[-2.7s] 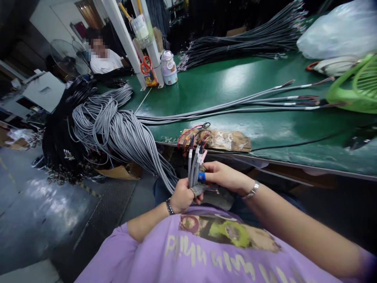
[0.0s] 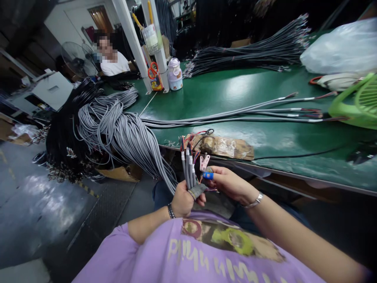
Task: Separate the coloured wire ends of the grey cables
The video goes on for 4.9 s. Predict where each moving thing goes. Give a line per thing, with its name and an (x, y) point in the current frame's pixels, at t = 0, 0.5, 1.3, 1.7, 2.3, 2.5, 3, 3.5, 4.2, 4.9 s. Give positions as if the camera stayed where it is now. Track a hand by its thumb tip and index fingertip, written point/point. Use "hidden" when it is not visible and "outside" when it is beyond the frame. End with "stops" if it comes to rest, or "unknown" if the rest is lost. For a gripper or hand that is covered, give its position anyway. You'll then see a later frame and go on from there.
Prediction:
bunch of grey cables with coloured wire ends: (190, 173) (191, 168) (187, 170) (190, 175) (179, 172) (181, 173) (185, 174) (180, 173) stops
left hand: (205, 184)/(201, 189) (207, 175)/(206, 181) (202, 179)/(199, 184) (205, 189)/(202, 191) (193, 178)/(191, 182) (196, 180)/(193, 182) (199, 184)/(197, 186) (195, 180)/(193, 184) (194, 179)/(191, 182) (196, 183)/(193, 185)

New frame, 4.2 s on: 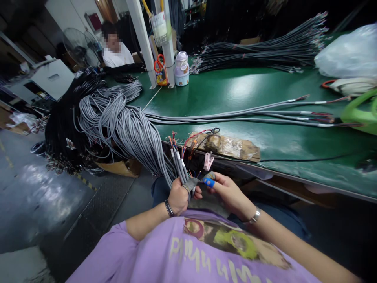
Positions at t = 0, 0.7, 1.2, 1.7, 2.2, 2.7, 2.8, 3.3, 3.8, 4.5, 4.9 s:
bunch of grey cables with coloured wire ends: (181, 170) (184, 171) (185, 171) (184, 171) (189, 162) (190, 163) (189, 164) (186, 163) (188, 165) stops
left hand: (197, 177)/(193, 180) (200, 181)/(195, 183) (201, 184)/(199, 189) (201, 182)/(198, 186) (207, 173)/(204, 177) (207, 175)/(205, 179) (207, 176)/(203, 180) (204, 173)/(201, 177) (207, 173)/(204, 178) (205, 176)/(202, 182) (205, 176)/(201, 180)
right hand: (204, 180)/(206, 184) (202, 180)/(203, 181) (201, 180)/(201, 182) (214, 163)/(211, 171) (216, 152)/(205, 162) (217, 150)/(205, 159) (218, 150)/(205, 160) (213, 152)/(205, 161) (215, 151)/(205, 160) (216, 151)/(206, 160) (209, 163)/(206, 172)

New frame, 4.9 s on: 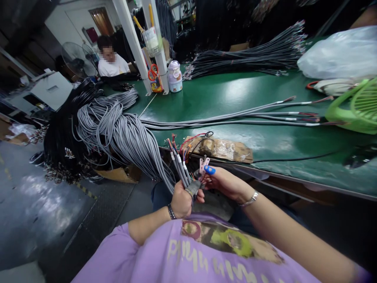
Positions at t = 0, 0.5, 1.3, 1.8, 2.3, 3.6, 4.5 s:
bunch of grey cables with coloured wire ends: (183, 172) (190, 177) (183, 170) (186, 169) (194, 176) (178, 175) (185, 177)
left hand: (200, 180)/(197, 184) (206, 187)/(201, 190) (200, 177)/(197, 180) (201, 177)/(199, 181) (208, 188)/(204, 191) (193, 179)/(191, 185) (198, 186)/(196, 190)
right hand: (203, 167)/(201, 176) (200, 181)/(202, 182) (207, 155)/(201, 165) (208, 155)/(201, 163) (199, 182)/(201, 185) (196, 178)/(202, 183) (193, 180)/(198, 184)

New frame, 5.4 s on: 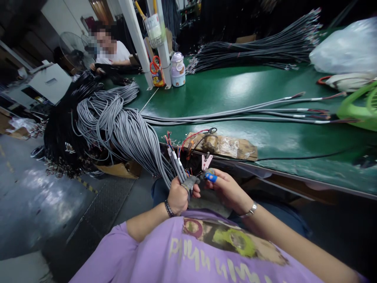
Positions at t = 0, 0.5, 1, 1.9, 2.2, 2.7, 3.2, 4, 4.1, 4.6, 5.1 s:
bunch of grey cables with coloured wire ends: (179, 169) (189, 163) (190, 166) (190, 172) (185, 172) (186, 166) (188, 165) (192, 173) (188, 172) (189, 166) (192, 166)
left hand: (197, 176)/(193, 180) (208, 174)/(206, 180) (207, 177)/(205, 181) (205, 183)/(201, 186) (201, 180)/(197, 184) (205, 175)/(202, 180) (207, 174)/(204, 179) (207, 185)/(203, 186) (204, 183)/(202, 186) (207, 175)/(204, 180) (207, 174)/(204, 179)
right hand: (207, 174)/(208, 179) (211, 153)/(202, 166) unknown

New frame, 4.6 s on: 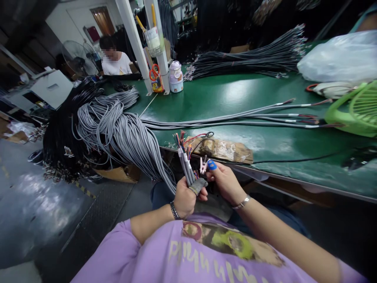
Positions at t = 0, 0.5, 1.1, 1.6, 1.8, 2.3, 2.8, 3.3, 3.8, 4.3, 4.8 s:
bunch of grey cables with coloured wire ends: (187, 169) (190, 169) (179, 170) (184, 172) (186, 173) (182, 176) (187, 170) (187, 170) (183, 173) (181, 175) (186, 175)
left hand: (205, 178)/(203, 183) (205, 177)/(202, 182) (196, 176)/(191, 179) (200, 182)/(193, 182) (200, 183)/(195, 182) (202, 186)/(198, 184) (206, 180)/(202, 178) (204, 180)/(201, 178) (198, 182)/(194, 177) (195, 183)/(191, 176) (201, 186)/(196, 180)
right hand: (208, 161)/(205, 171) (210, 155)/(201, 164) (206, 182)/(202, 179) (202, 184)/(203, 185) (202, 182)/(204, 185) (211, 166)/(204, 176) (209, 156)/(199, 169) (208, 155)/(202, 167) (210, 167)/(203, 175) (201, 185)/(198, 183) (197, 181)/(200, 184)

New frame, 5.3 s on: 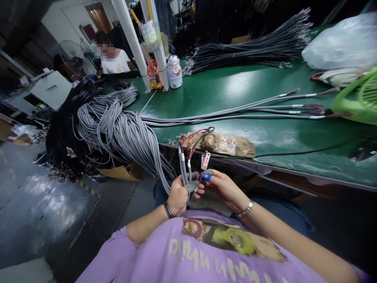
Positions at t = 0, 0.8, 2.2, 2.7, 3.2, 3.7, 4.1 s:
bunch of grey cables with coloured wire ends: (185, 171) (202, 183) (186, 177) (191, 177) (188, 173) (184, 172) (188, 174)
left hand: (201, 180)/(197, 175) (213, 206)/(213, 199) (202, 188)/(204, 187) (208, 192)/(202, 194) (205, 185)/(202, 190) (201, 182)/(197, 187) (203, 185)/(198, 193)
right hand: (202, 175)/(205, 179) (205, 188)/(209, 191) (201, 195)/(204, 202) (195, 185)/(199, 187) (202, 181)/(205, 184) (204, 181)/(202, 181) (201, 185)/(199, 183)

